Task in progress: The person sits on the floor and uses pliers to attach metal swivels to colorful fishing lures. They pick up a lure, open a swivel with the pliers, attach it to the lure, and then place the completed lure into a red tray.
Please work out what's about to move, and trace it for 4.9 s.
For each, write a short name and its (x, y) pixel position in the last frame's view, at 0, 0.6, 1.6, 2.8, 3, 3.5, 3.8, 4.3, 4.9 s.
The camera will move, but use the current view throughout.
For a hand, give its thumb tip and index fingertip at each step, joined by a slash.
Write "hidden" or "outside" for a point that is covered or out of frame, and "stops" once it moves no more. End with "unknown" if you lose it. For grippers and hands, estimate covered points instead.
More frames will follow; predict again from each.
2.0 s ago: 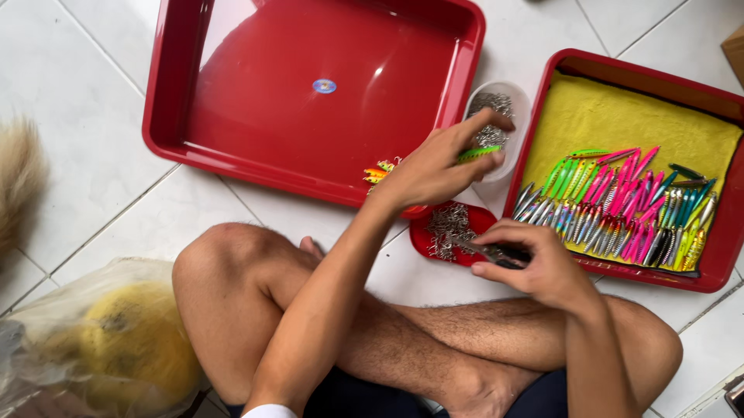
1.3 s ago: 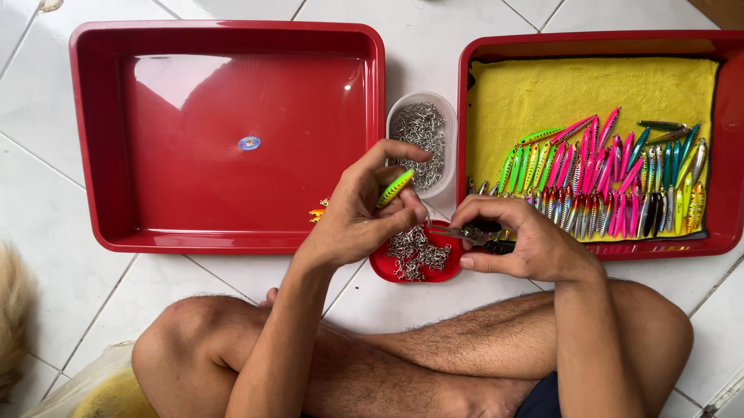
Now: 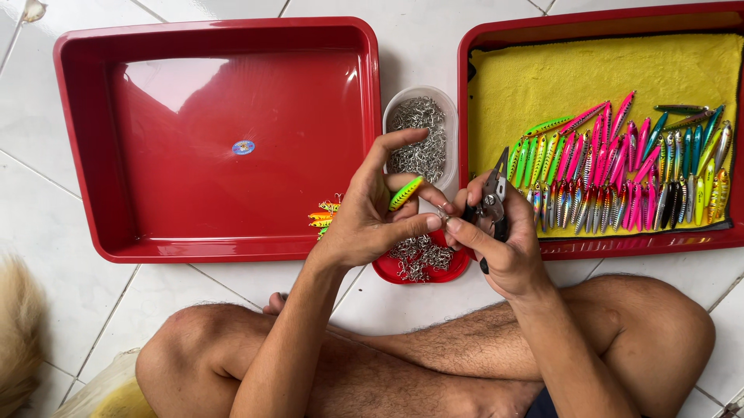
black-handled pliers: (493, 197) (434, 228) (435, 224) (457, 202) (451, 206) (443, 206) stops
green and yellow spotted lure: (405, 193) (374, 175) (384, 177) (391, 163) (411, 158) (413, 159) (417, 164) stops
small metal swivel hook: (445, 216) (417, 183) (426, 185) (449, 156) hidden hidden hidden hidden hidden
left hand: (443, 228)/(427, 133) (413, 187)/(376, 120) (427, 194)/(390, 126) (395, 180)/(402, 155) (406, 169)/(417, 160) (424, 184)/(423, 160) (427, 189)/(429, 172) (427, 192)/(428, 174) (426, 193)/(427, 163)
right hand: (452, 220)/(473, 204) (435, 238)/(414, 237) (446, 227)/(412, 240) (464, 185)/(442, 206) (459, 192)/(433, 212) (447, 202)/(423, 220) (442, 208)/(419, 225) stops

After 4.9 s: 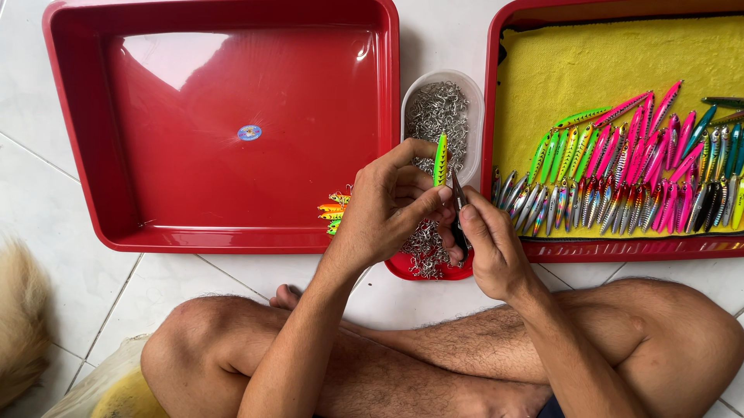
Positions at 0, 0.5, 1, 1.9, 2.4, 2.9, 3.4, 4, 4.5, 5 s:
black-handled pliers: (460, 207) (459, 208) (461, 200) (460, 217) (458, 210) (454, 195) (453, 195) (482, 180) (515, 178) (572, 162)
green and yellow spotted lure: (441, 160) (440, 163) (439, 166) (437, 162) (437, 162) (435, 162) (435, 163) (345, 194) (354, 197) (354, 196)
left hand: (449, 191)/(451, 158) (449, 193)/(452, 168) (440, 191)/(445, 165) (436, 187)/(442, 163) (439, 187)/(446, 161) (435, 186)/(442, 161) (436, 190)/(445, 162) (323, 211)/(322, 204) (342, 226)/(336, 195) (298, 230)/(309, 198)
right hand: (465, 204)/(438, 224) (462, 206)/(439, 228) (473, 204)/(456, 229) (471, 203)/(443, 237) (469, 206)/(439, 230) (465, 202)/(448, 223) (467, 203)/(448, 227) (486, 194)/(468, 200) (521, 185)/(497, 190) (565, 163)/(549, 166)

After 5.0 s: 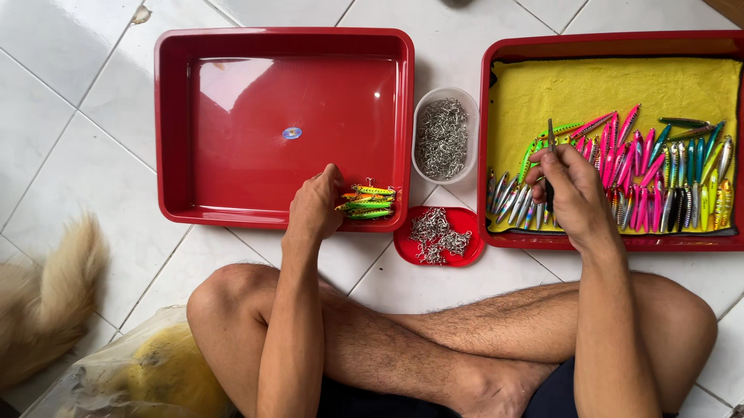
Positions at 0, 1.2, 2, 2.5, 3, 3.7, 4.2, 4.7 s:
black-handled pliers: (551, 157) (477, 185) (506, 166) (610, 138) (526, 157) (504, 172) (456, 279) (441, 283)
green and yellow spotted lure: (527, 163) (527, 163) (527, 163) (527, 163) (508, 166) (476, 171) (384, 183) (387, 175)
left hand: (324, 215)/(336, 188) (347, 194)/(357, 189) (346, 183)/(362, 170) (349, 190)/(369, 180) (352, 188)/(356, 183) (418, 162)/(435, 149) (381, 144)/(399, 144) (386, 141)/(404, 138)
right hand: (545, 157)/(534, 161) (458, 184)/(465, 167) (497, 170)/(500, 154) (595, 144)/(603, 134) (520, 168)/(531, 155) (475, 181)/(492, 161) (445, 306)/(444, 269) (433, 297)/(443, 277)

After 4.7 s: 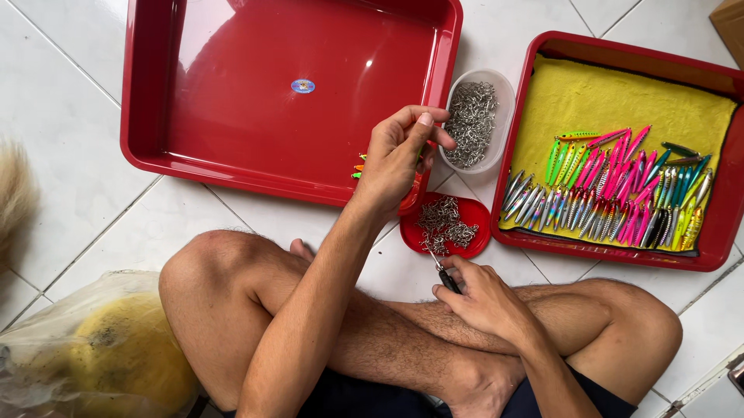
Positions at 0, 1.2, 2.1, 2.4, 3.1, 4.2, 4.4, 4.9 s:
black-handled pliers: (443, 273) (493, 284) (504, 284) (512, 282) (503, 272) (509, 266) (505, 263) (516, 262)
green and yellow spotted lure: (421, 152) (454, 202) (458, 214) (458, 200) (469, 201) (484, 200) (481, 195) (485, 200)
small metal swivel hook: hidden hidden (472, 240) (479, 233) (482, 225) (493, 219) (493, 219) (503, 218)
left hand: (430, 113)/(448, 113) (455, 226)/(471, 214) (472, 233)/(479, 241) (473, 219)/(491, 211) (475, 214)/(504, 202) (490, 212)/(515, 189) (495, 212)/(513, 186) (493, 209)/(508, 193)
right hand: (436, 287)/(443, 267) (481, 307)/(476, 270) (497, 311)/(495, 264) (501, 307)/(504, 261) (497, 296)/(492, 256) (502, 286)/(499, 253) (496, 290)/(498, 251) (503, 286)/(508, 246)

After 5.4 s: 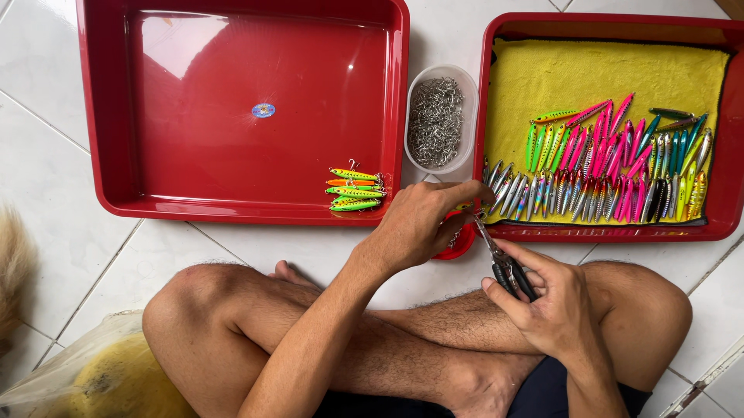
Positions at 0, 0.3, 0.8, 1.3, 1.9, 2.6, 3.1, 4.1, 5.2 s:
black-handled pliers: (501, 259) (507, 252) (512, 278) (505, 224) (516, 168) (516, 178) (510, 190) (462, 198) (455, 200)
green and yellow spotted lure: (460, 208) (443, 206) (444, 205) (417, 172) (427, 178) (428, 177) (431, 173) (407, 154) (414, 152)
small metal swivel hook: (479, 214) (488, 210) (482, 231) (479, 202) (475, 162) (474, 181) (476, 178) (457, 160) (460, 162)
left hand: (466, 215)/(486, 200) (447, 221)/(466, 207) (483, 216)/(493, 215) (459, 178)/(457, 144) (463, 162)/(454, 128) (470, 181)/(469, 148) (474, 179)/(467, 149) (455, 156)/(434, 120) (463, 151)/(445, 118)
right hand: (486, 284)/(492, 243) (493, 276)/(501, 236) (509, 311)/(499, 255) (484, 245)/(480, 219) (475, 169)/(499, 157) (485, 175)/(503, 161) (483, 176)/(499, 166) (477, 197)/(436, 209) (468, 203)/(430, 210)

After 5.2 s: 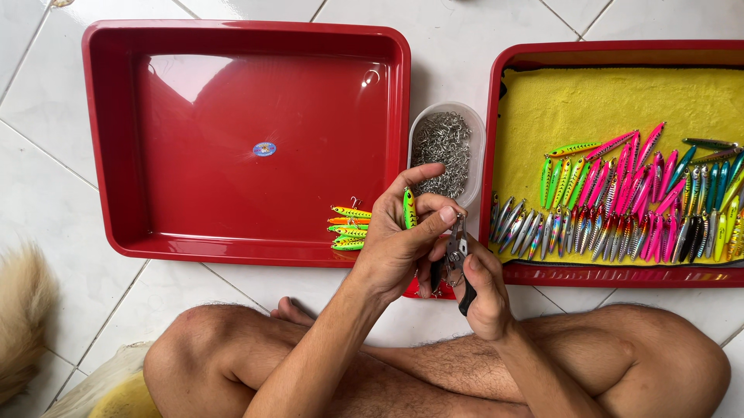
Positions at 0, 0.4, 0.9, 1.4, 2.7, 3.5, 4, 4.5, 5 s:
black-handled pliers: (457, 252) (458, 252) (468, 234) (504, 213) (464, 222) (464, 220) (471, 235) (473, 233) (480, 238)
green and yellow spotted lure: (409, 209) (409, 208) (420, 215) (468, 222) (440, 204) (433, 204) (438, 204) (441, 202) (442, 209)
small metal swivel hook: (460, 216) (461, 214) (492, 190) (518, 169) hidden hidden hidden hidden hidden
left hand: (459, 215)/(444, 169) (459, 215)/(441, 168) (425, 191)/(451, 185) (474, 221)/(479, 207) (451, 205)/(462, 197) (438, 201)/(450, 192) (444, 204)/(457, 194) (445, 201)/(457, 193) (452, 205)/(460, 196)
right hand: (470, 257)/(430, 259) (473, 256)/(433, 261) (481, 232)/(445, 238) (520, 213)/(481, 213) (470, 230)/(442, 241) (475, 229)/(454, 250) (488, 229)/(460, 250) (485, 228)/(456, 246) (499, 237)/(465, 255)

